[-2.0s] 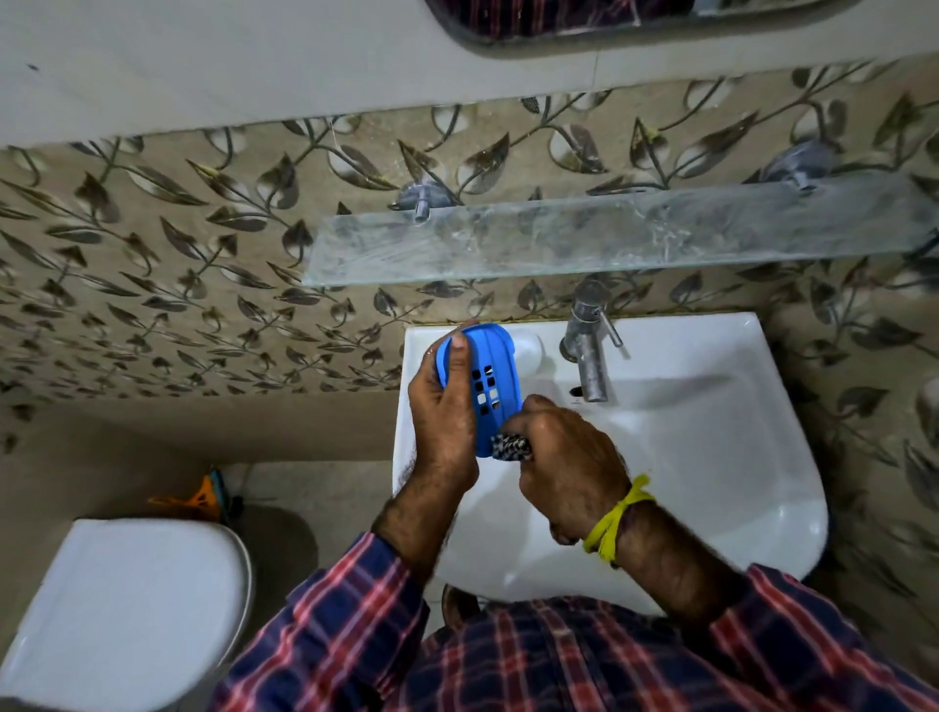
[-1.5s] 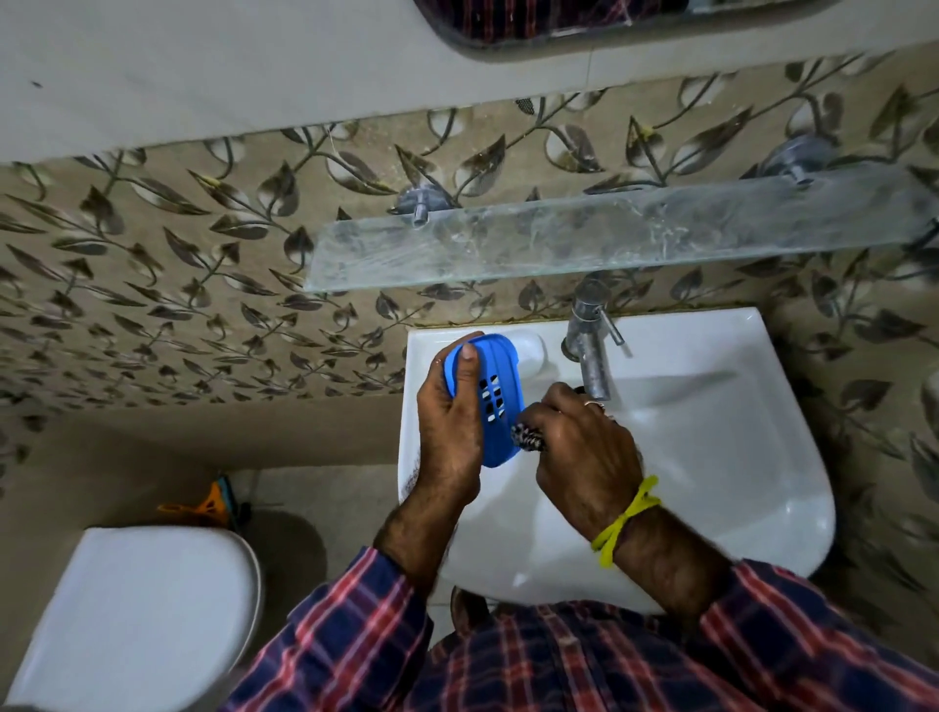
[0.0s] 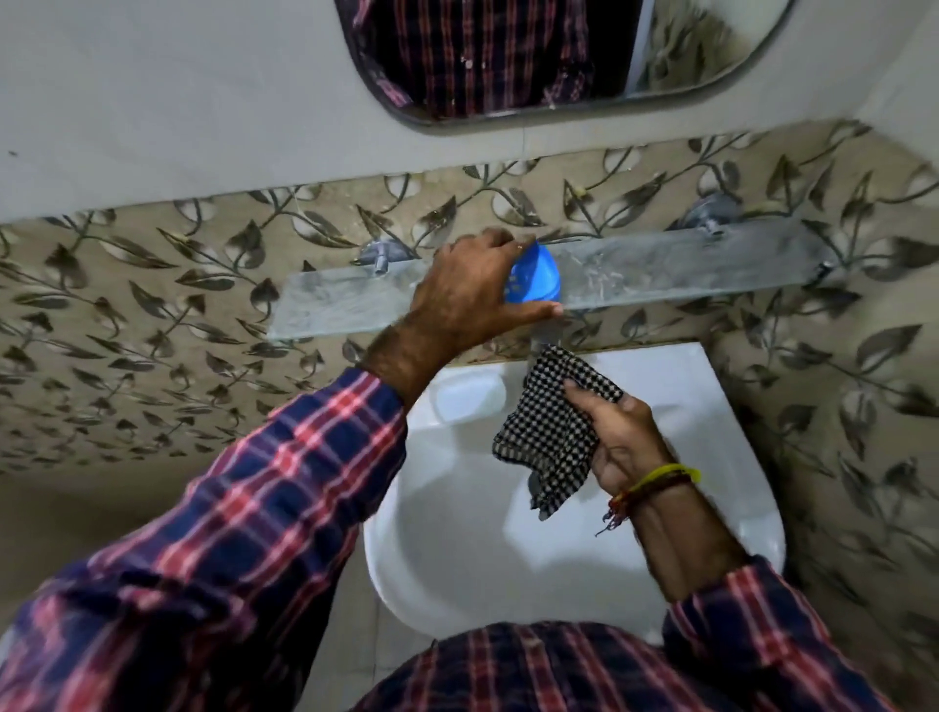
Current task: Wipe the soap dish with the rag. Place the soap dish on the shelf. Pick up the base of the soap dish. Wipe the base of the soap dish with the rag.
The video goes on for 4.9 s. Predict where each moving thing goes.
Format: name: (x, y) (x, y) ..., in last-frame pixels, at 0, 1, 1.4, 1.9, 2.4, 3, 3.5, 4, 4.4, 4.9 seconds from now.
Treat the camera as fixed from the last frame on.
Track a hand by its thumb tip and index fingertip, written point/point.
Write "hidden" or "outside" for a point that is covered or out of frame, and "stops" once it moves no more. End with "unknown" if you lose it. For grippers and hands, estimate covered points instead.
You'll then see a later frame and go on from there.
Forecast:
blue slotted soap dish: (521, 276) (502, 280) stops
white soap dish cover: (469, 393) (469, 393) (462, 391) (491, 420) (522, 406) (519, 400) (522, 403) (511, 413) stops
black and white checkered rag: (555, 429) (574, 483) (595, 485) (553, 455) (537, 451) (538, 451) (541, 462) (530, 468) (539, 472) (535, 477)
left hand: (560, 309)/(524, 237) (458, 441)/(423, 374) (467, 425)/(461, 378) (466, 456)/(481, 395) (508, 410)/(534, 413) (489, 373)/(522, 372) (491, 374)/(551, 392) (484, 377)/(543, 406) (465, 365)/(479, 359) (484, 412)/(500, 385)
right hand: (563, 388)/(561, 386) (578, 443)/(577, 440) (597, 448)/(595, 444) (540, 427)/(554, 421) (502, 406)/(503, 403) (495, 410)/(495, 402) (502, 427)/(499, 423) (497, 443)/(492, 443) (495, 437)/(509, 444) (498, 421)/(501, 422)

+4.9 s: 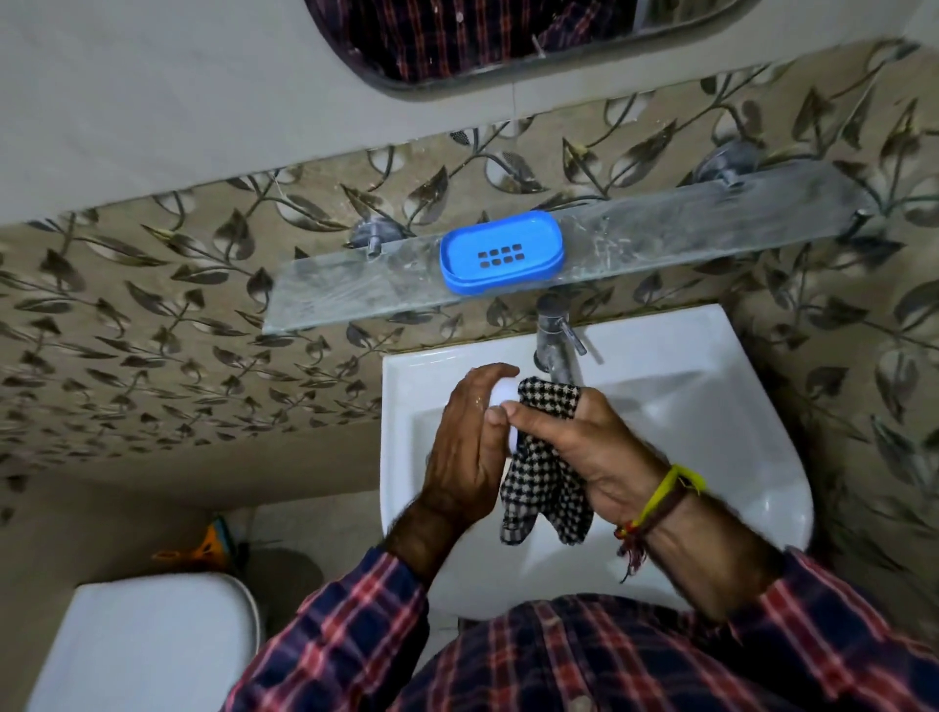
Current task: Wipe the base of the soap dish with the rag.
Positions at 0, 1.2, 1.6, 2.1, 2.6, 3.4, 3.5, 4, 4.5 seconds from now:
white soap dish cover: (506, 411) (496, 433) (490, 409) (509, 411) (496, 416) (485, 435) (496, 441) (476, 427) (474, 423)
black and white checkered rag: (544, 461) (536, 456) (528, 472) (553, 440) (528, 451) (472, 444) (480, 427) (475, 473) (486, 486)
left hand: (488, 396)/(505, 366) (472, 388)/(509, 377) (477, 367)/(496, 372) (516, 423)/(502, 361) (449, 353)/(508, 355) (436, 386)/(507, 394) (444, 389)/(511, 397) (418, 379)/(485, 392) (413, 375)/(479, 389)
right hand: (504, 405)/(507, 406) (493, 397)/(493, 394) (477, 418)/(476, 418) (509, 384)/(511, 396) (498, 426)/(492, 415) (470, 457)/(454, 438) (481, 434)/(460, 418) (479, 478)/(447, 458) (500, 490)/(464, 481)

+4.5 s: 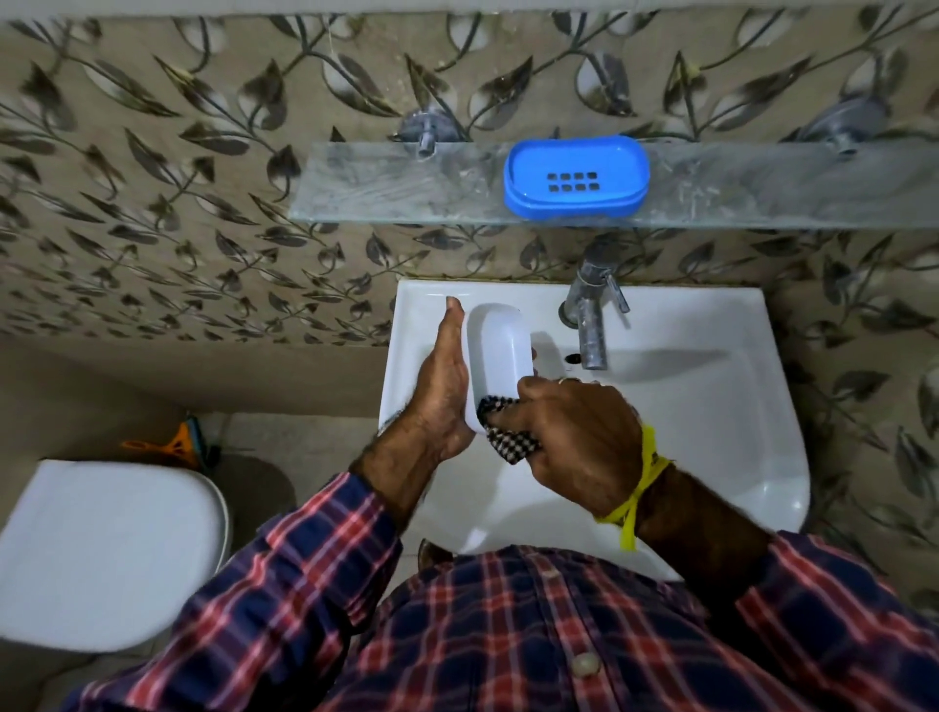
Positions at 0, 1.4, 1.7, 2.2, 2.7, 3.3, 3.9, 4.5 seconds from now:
white soap dish cover: (499, 364) (501, 364) (513, 368) (509, 344) (468, 358) (449, 356) (464, 357) (453, 361)
black and white checkered rag: (508, 430) (509, 416) (518, 431) (571, 345) (500, 367) (506, 384) (496, 365) (495, 370)
left hand: (446, 301)/(510, 330) (458, 288)/(504, 323) (490, 290)/(519, 325) (512, 327)/(509, 332) (477, 355)/(480, 346) (449, 349)/(459, 340) (472, 359)/(480, 345) (451, 359)/(463, 337)
right hand: (522, 436)/(485, 422) (534, 426)/(499, 405) (547, 428)/(505, 410) (574, 361)/(550, 302) (536, 378)/(485, 325) (525, 416)/(486, 329) (511, 370)/(488, 316) (528, 377)/(482, 321)

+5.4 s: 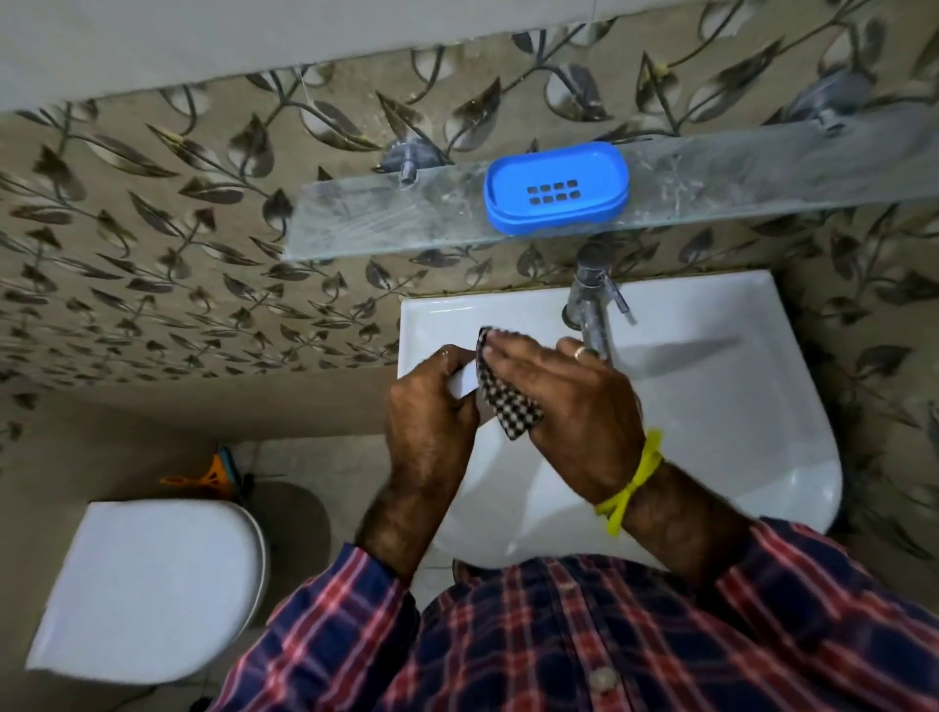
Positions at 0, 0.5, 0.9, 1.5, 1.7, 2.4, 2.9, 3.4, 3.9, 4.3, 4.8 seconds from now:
white soap dish cover: (468, 382) (486, 385) (459, 378) (446, 379) (442, 388) (462, 393) (439, 383) (468, 389) (480, 365) (443, 365) (482, 390)
black and white checkered rag: (506, 391) (515, 371) (493, 385) (490, 412) (482, 401) (502, 390) (472, 401) (524, 385) (547, 346) (508, 436) (495, 383)
left hand: (479, 375)/(480, 360) (489, 374)/(492, 365) (472, 377)/(473, 361) (459, 374)/(462, 364) (450, 376)/(439, 370) (468, 385)/(471, 383) (450, 390)/(461, 374) (438, 394)/(452, 372) (508, 381)/(465, 355) (382, 328)/(446, 323) (440, 340)/(489, 320)
right hand: (535, 386)/(492, 345) (526, 353)/(500, 322) (520, 389)/(479, 333) (507, 412)/(470, 365) (502, 412)/(467, 353) (519, 393)/(494, 334) (487, 399)/(453, 352) (540, 393)/(510, 332) (547, 331)/(542, 290) (506, 415)/(477, 387) (502, 379)/(475, 339)

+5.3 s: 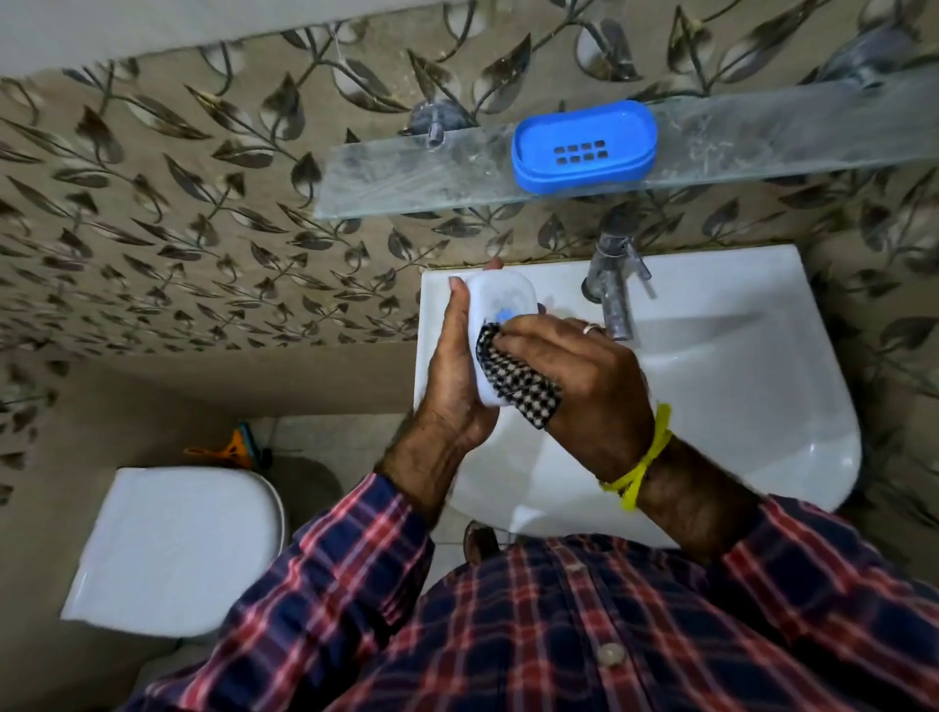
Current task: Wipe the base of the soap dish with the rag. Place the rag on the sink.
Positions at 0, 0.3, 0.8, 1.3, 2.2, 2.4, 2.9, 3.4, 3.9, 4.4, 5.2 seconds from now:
white soap dish cover: (502, 335) (498, 329) (507, 304) (522, 337) (530, 315) (528, 310) (525, 319) (536, 345) (533, 348) (507, 336) (435, 354)
black and white checkered rag: (516, 379) (533, 375) (542, 372) (539, 352) (566, 343) (572, 358) (575, 353) (566, 322) (543, 323) (608, 345) (498, 319)
left hand: (457, 290)/(532, 289) (454, 280)/(531, 295) (453, 256)/(528, 270) (483, 281)/(541, 284) (500, 261)/(552, 282) (499, 255)/(536, 264) (494, 263)/(546, 277) (507, 283)/(535, 286) (470, 276)/(538, 286) (513, 302)/(505, 301) (417, 328)/(416, 328)
right hand: (514, 354)/(505, 331) (520, 362)/(515, 340) (526, 346)/(526, 330) (549, 338)/(530, 306) (562, 321)/(559, 304) (563, 338)/(562, 319) (569, 330)/(561, 314) (564, 321)/(557, 283) (546, 310)/(522, 276) (603, 350)/(591, 294) (487, 279)/(497, 285)

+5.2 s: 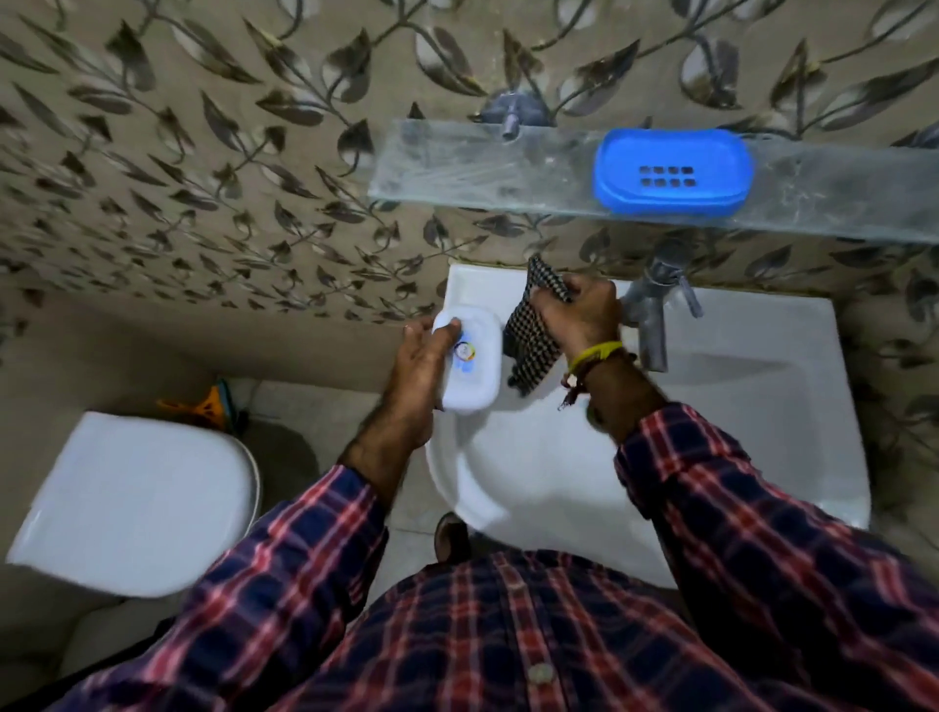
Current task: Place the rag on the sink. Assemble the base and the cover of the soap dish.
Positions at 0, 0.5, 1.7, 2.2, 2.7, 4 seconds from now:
blue slotted soap dish: (672, 173) (672, 173) (696, 161) (747, 174) (744, 210) (720, 197)
white soap dish cover: (468, 357) (448, 358) (669, 98) (732, 143) (725, 187) (736, 147)
black and white checkered rag: (536, 329) (521, 303) stops
left hand: (454, 327)/(452, 326) (438, 328)/(490, 349) (709, 115)/(660, 37) (782, 77)/(784, 24) (756, 135)/(754, 76) (698, 208)/(692, 82)
right hand: (534, 287)/(541, 294) (553, 312)/(578, 305) (691, 205)/(737, 100) (795, 117)/(793, 67) (799, 121)/(779, 92) (747, 211)/(816, 131)

